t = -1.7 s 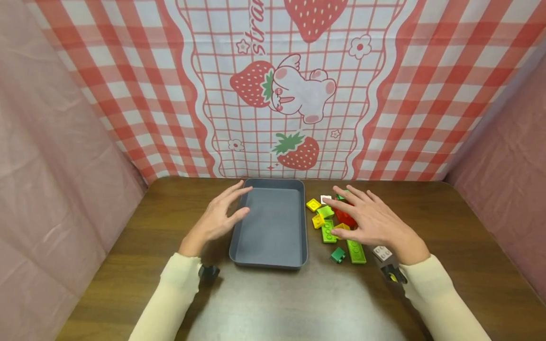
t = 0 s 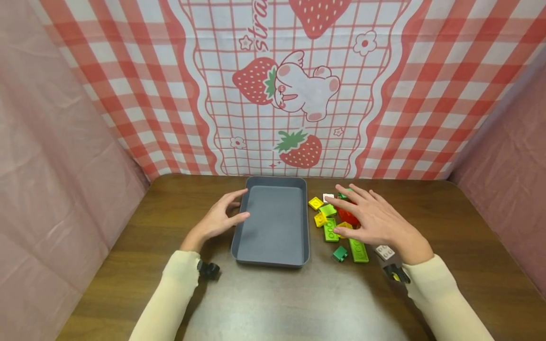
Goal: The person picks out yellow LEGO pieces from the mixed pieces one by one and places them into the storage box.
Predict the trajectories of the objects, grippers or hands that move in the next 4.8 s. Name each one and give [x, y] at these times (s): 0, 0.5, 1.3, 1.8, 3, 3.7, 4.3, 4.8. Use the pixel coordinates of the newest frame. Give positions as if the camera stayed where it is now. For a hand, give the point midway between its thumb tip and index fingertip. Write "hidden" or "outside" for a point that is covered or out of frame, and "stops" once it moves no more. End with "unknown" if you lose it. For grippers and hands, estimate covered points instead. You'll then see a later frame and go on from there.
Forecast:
left hand: [253, 202] [254, 203] [253, 203] [255, 208] [251, 214] stops

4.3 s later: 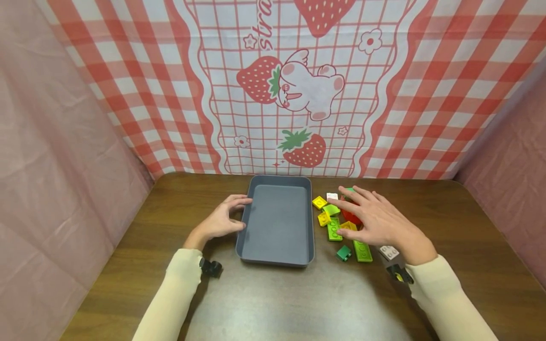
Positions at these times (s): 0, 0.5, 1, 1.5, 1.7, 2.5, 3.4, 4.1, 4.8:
right hand: [338, 216] [356, 206] [368, 213] [379, 223] [380, 226] [378, 234] stops

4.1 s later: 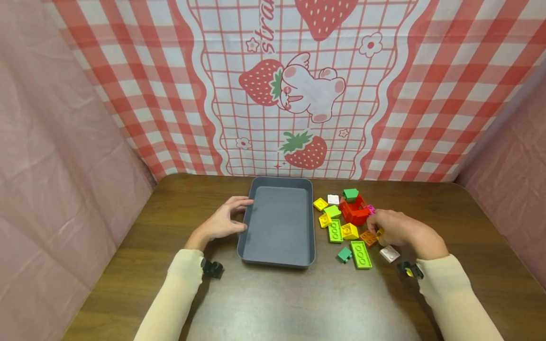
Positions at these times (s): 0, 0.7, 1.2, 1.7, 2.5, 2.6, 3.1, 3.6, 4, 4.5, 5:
yellow LEGO brick: [381, 232] [380, 233] [380, 232] [380, 222] [374, 223] [375, 223] [375, 220] [376, 212] [375, 206] [372, 204] [364, 203]
right hand: [381, 239] [380, 239] [381, 238] [380, 229] [375, 229] [374, 229] [375, 226] [374, 220] [375, 215] [372, 212] [364, 209]

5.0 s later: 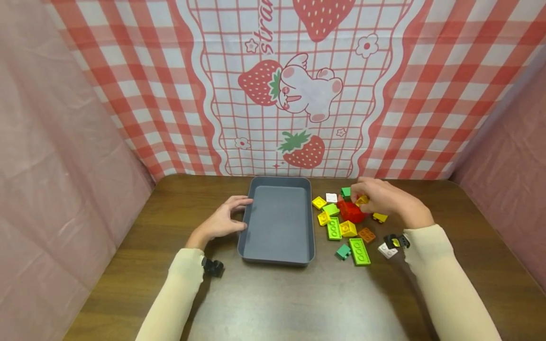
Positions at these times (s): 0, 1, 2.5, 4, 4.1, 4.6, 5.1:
yellow LEGO brick: [362, 200] [342, 192] [323, 189] [301, 192] [299, 192] [294, 191] [294, 189]
right hand: [362, 207] [341, 199] [324, 194] [304, 197] [302, 197] [297, 195] [297, 195]

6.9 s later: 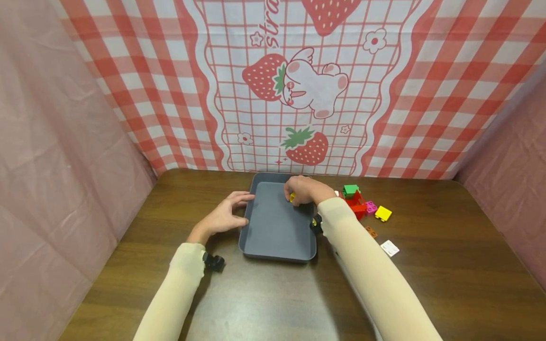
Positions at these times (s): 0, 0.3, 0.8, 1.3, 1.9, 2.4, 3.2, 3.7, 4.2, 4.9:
right hand: [297, 202] [297, 202] [296, 202] [295, 202] [294, 201] [294, 198] [297, 190] [303, 189] [310, 190] [322, 191]

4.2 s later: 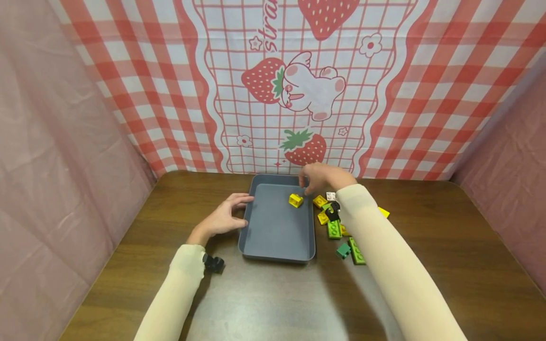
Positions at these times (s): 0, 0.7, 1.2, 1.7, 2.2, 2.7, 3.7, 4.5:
right hand: [309, 191] [320, 193] [323, 193] [322, 197] [322, 201] stops

